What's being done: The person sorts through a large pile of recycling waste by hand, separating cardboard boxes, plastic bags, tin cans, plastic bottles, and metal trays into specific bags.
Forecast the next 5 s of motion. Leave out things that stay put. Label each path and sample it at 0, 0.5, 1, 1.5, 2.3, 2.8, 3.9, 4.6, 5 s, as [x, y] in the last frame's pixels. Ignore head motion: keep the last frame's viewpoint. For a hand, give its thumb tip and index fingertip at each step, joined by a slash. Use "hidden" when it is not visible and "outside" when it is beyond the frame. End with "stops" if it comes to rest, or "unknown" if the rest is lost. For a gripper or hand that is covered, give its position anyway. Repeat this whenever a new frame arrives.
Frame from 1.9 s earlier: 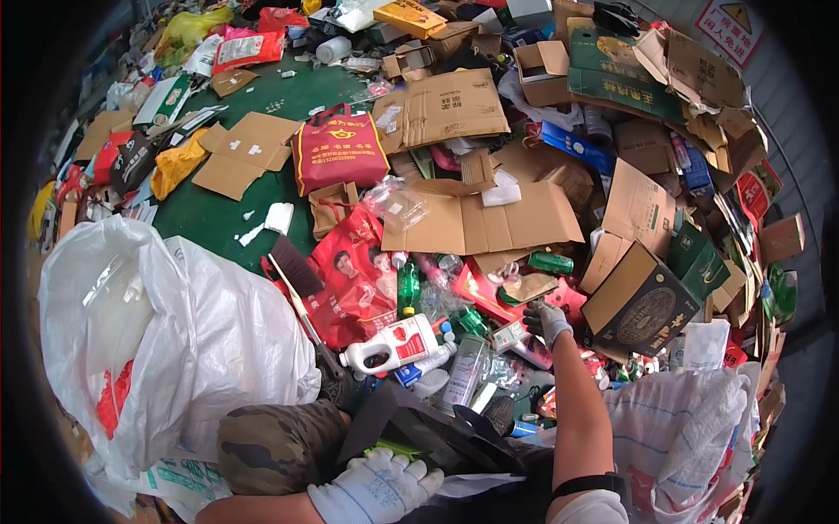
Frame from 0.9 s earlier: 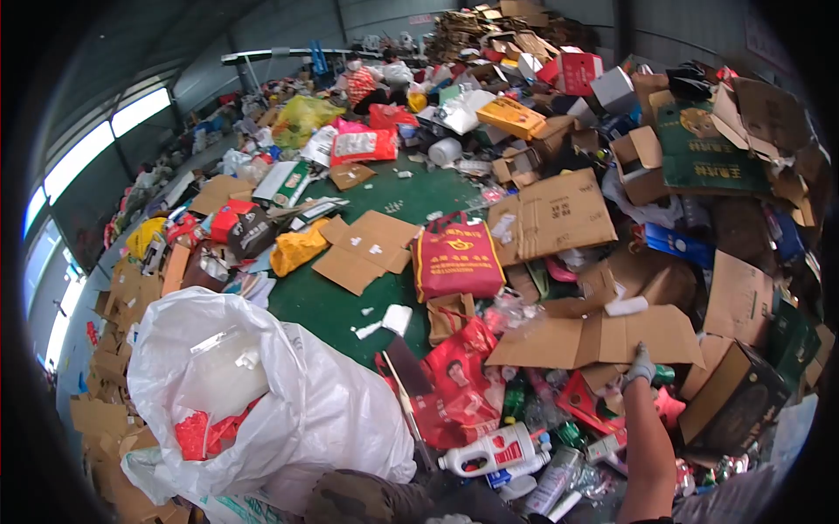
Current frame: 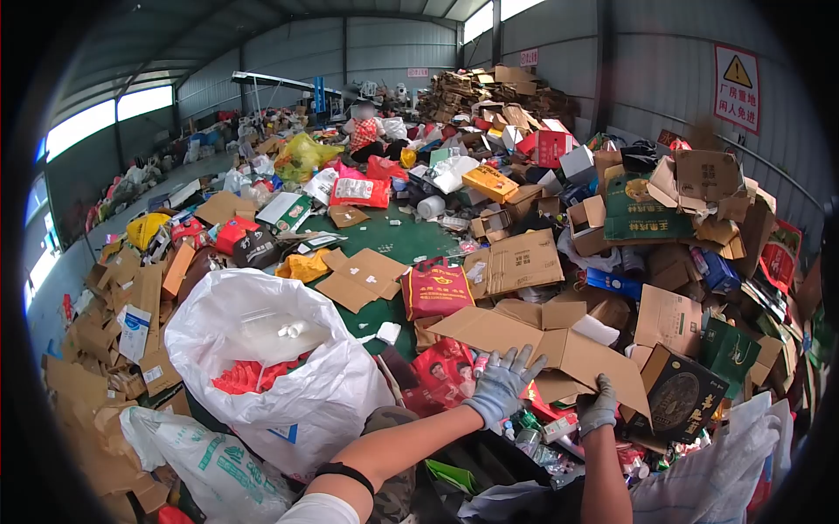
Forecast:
flattened brown cardboard box: [548, 346] [579, 341] [462, 300] hidden hidden hidden hidden hidden hidden
black paper shopping bag: [482, 472] [482, 472] [482, 472] [482, 472] [505, 437] [499, 432] [487, 487] [492, 470] [488, 472]
tan and green paper pouch: [573, 395] [573, 395] [573, 395] [573, 395] [573, 395] [567, 391] [473, 481] stops
small clear plastic bottle: hidden hidden hidden [568, 427] [562, 402] [490, 382] stops
red plastic bag: [607, 407] [607, 407] [607, 407] [607, 407] [607, 407] [607, 407] [607, 407] [604, 408] [611, 391]
left hand: [526, 397]/[540, 355] [525, 352]/[527, 331] [429, 286]/[431, 281] [98, 272]/[101, 271] [516, 416]/[530, 412] [517, 405]/[524, 402] [483, 425]/[484, 420] [488, 435]/[499, 420] [488, 435]/[495, 422]
right hand: [600, 376]/[598, 371] [594, 365]/[589, 362] [563, 406]/[564, 403] [594, 460]/[598, 457] [548, 406]/[561, 414] [570, 389]/[570, 383] [537, 414]/[542, 404] [598, 427]/[608, 412] [609, 408]/[615, 398]

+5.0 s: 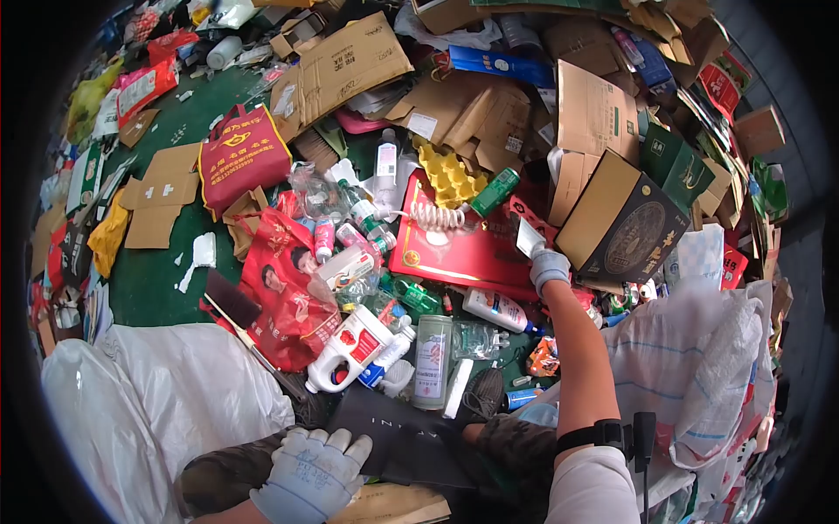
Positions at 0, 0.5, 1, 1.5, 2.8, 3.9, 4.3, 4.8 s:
black paper shopping bag: [400, 445] [405, 495] [395, 500] stops
red plastic bag: [531, 225] [555, 279] [462, 302] [434, 362] [390, 353] [336, 347] [405, 280] [351, 321]
round brown tray with holes: hidden hidden [490, 262] [440, 311] [396, 306] [415, 265] [464, 161] [392, 272]
left hand: [361, 482]/[360, 445] [364, 485]/[367, 447] [362, 436]/[293, 352] [369, 427]/[339, 360] [307, 324]/[315, 292] [231, 295]/[236, 259] [166, 363]/[282, 312] [241, 316]/[281, 302]
right hand: [539, 263]/[544, 243] [582, 251]/[586, 242] [592, 344]/[574, 317] [527, 366]/[514, 358] [531, 326]/[530, 302] [524, 425]/[508, 352] [622, 271]/[607, 246] [474, 282]/[422, 272]

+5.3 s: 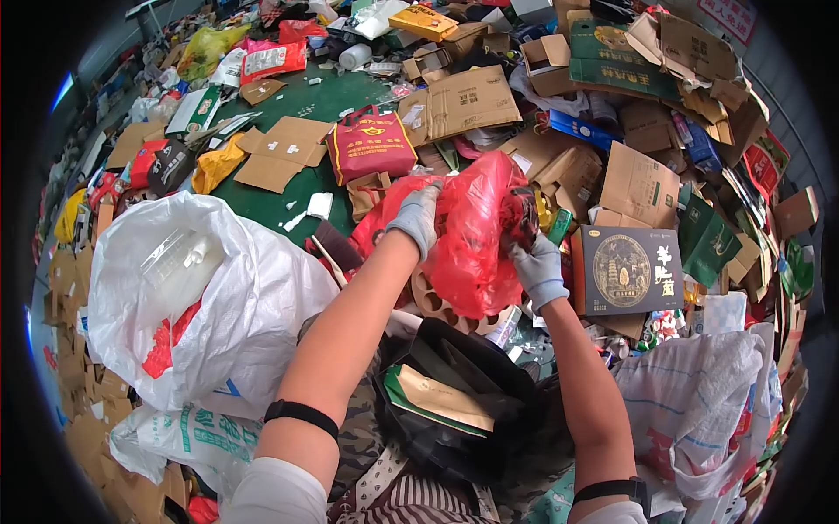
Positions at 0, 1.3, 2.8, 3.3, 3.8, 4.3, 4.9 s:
red plastic bag: [469, 233] [506, 183] [558, 377] [535, 300] [394, 289] outside outside
round brown tray with holes: [461, 291] [440, 276] stops
left hand: [427, 177]/[437, 179] [455, 179]/[463, 169] [558, 370]/[573, 333] [317, 509]/[308, 454] [236, 487]/[203, 484] outside unknown
right hand: [515, 232]/[518, 215] [572, 207]/[572, 199] [559, 377]/[590, 341] [572, 295]/[582, 264] [430, 292]/[433, 237] outside outside

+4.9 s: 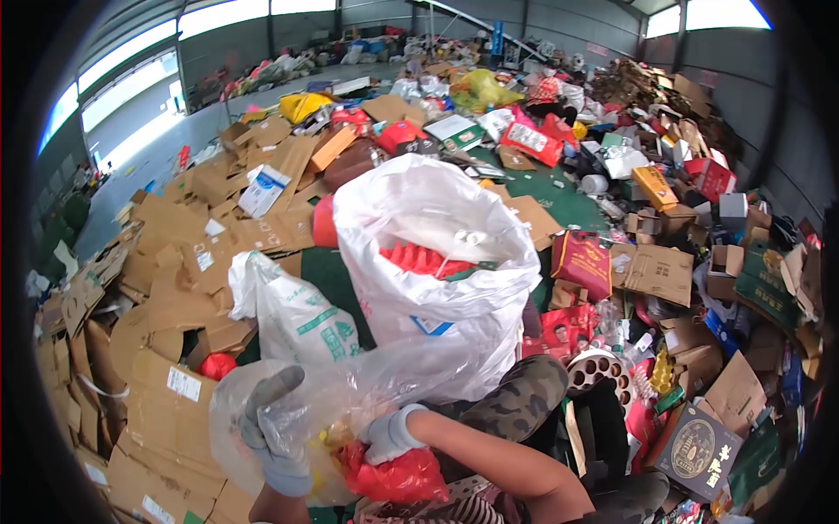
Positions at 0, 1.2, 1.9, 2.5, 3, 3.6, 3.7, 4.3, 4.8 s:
red plastic bag: [393, 472] [378, 469] [329, 415] [401, 294] [703, 238] hidden hidden hidden hidden
clear plastic bag of plastic scraps: [334, 406] [305, 434] [398, 396] [492, 322] [745, 313] [686, 302] [666, 272] [510, 225] [502, 225]
left hand: [283, 404]/[291, 376] [489, 513]/[499, 495] [540, 489]/[552, 472] outside unknown
right hand: [370, 451]/[356, 436] [393, 423]/[381, 410] [367, 408]/[365, 393] [538, 453]/[541, 366] unknown

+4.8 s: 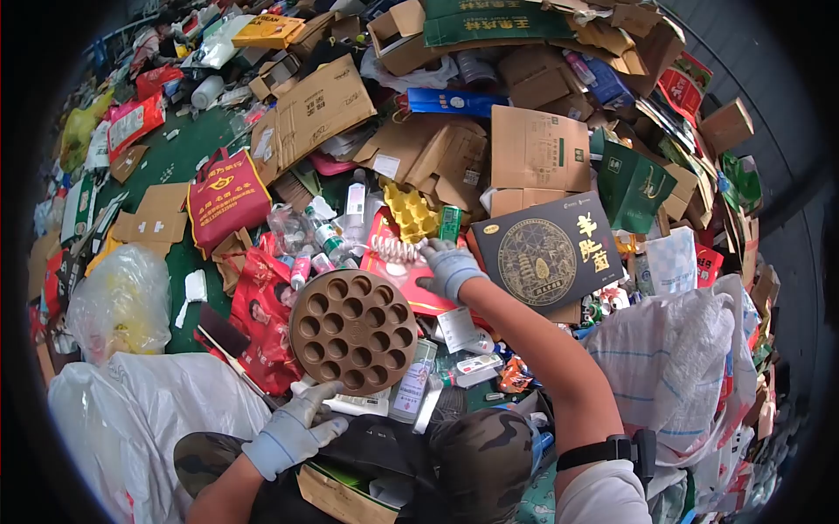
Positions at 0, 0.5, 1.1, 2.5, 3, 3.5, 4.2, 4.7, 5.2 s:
black paper shopping bag: [361, 472] [379, 428] [374, 445] [363, 490] stops
red printed gift bag with handles: [409, 269] [430, 277] [427, 264] [297, 296] [293, 292] [289, 304] [243, 282] [250, 295] [250, 295]
red box with white interior: hidden hidden hidden hidden hidden [390, 321] [452, 347] [371, 362] [357, 412]
left hand: [343, 425]/[335, 385] [375, 414]/[373, 387] [357, 425]/[353, 397] [229, 342]/[222, 345] [200, 336]/[204, 342] [195, 356]/[213, 347] [192, 368]/[201, 369] [272, 372]/[287, 364] [277, 422]/[254, 381]
right hand: [420, 280]/[424, 253] [423, 311]/[421, 288] [428, 295]/[424, 286] [269, 297]/[277, 296] [442, 279]/[470, 278] [394, 339]/[403, 347] [525, 391]/[528, 360] [430, 492]/[428, 483] outside/[409, 503]

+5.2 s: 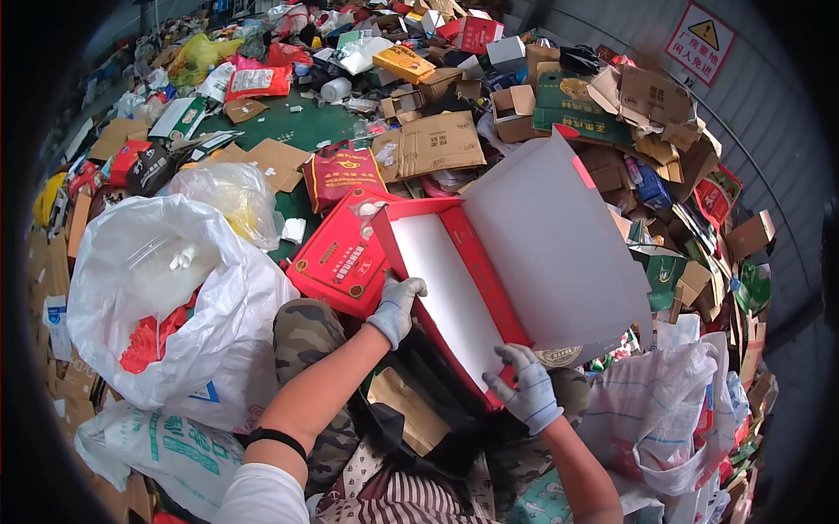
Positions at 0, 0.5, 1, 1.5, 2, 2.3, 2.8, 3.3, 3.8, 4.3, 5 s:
red box with white interior: [498, 275] [530, 274] [544, 282] [572, 328] [573, 340] [594, 349] [604, 349] [585, 333] [578, 355] [588, 367] [554, 334]
left hand: [422, 289]/[409, 265] [439, 301]/[441, 277] [415, 318]/[427, 266] [428, 363]/[465, 316] [466, 361]/[480, 324] [496, 365]/[500, 333] [504, 368]/[515, 330] [485, 379]/[506, 335] [470, 372]/[491, 342] [467, 369]/[493, 329] [423, 265]/[432, 267]
right hand: [492, 374]/[505, 347] [613, 244]/[631, 211] [490, 208]/[506, 173] [554, 233]/[559, 233] [550, 274]/[562, 272] [578, 274]/[581, 288] [563, 267]/[564, 285] [524, 258]/[525, 262] [559, 236]/[568, 216] [588, 247]/[593, 232] [536, 464]/[522, 428]

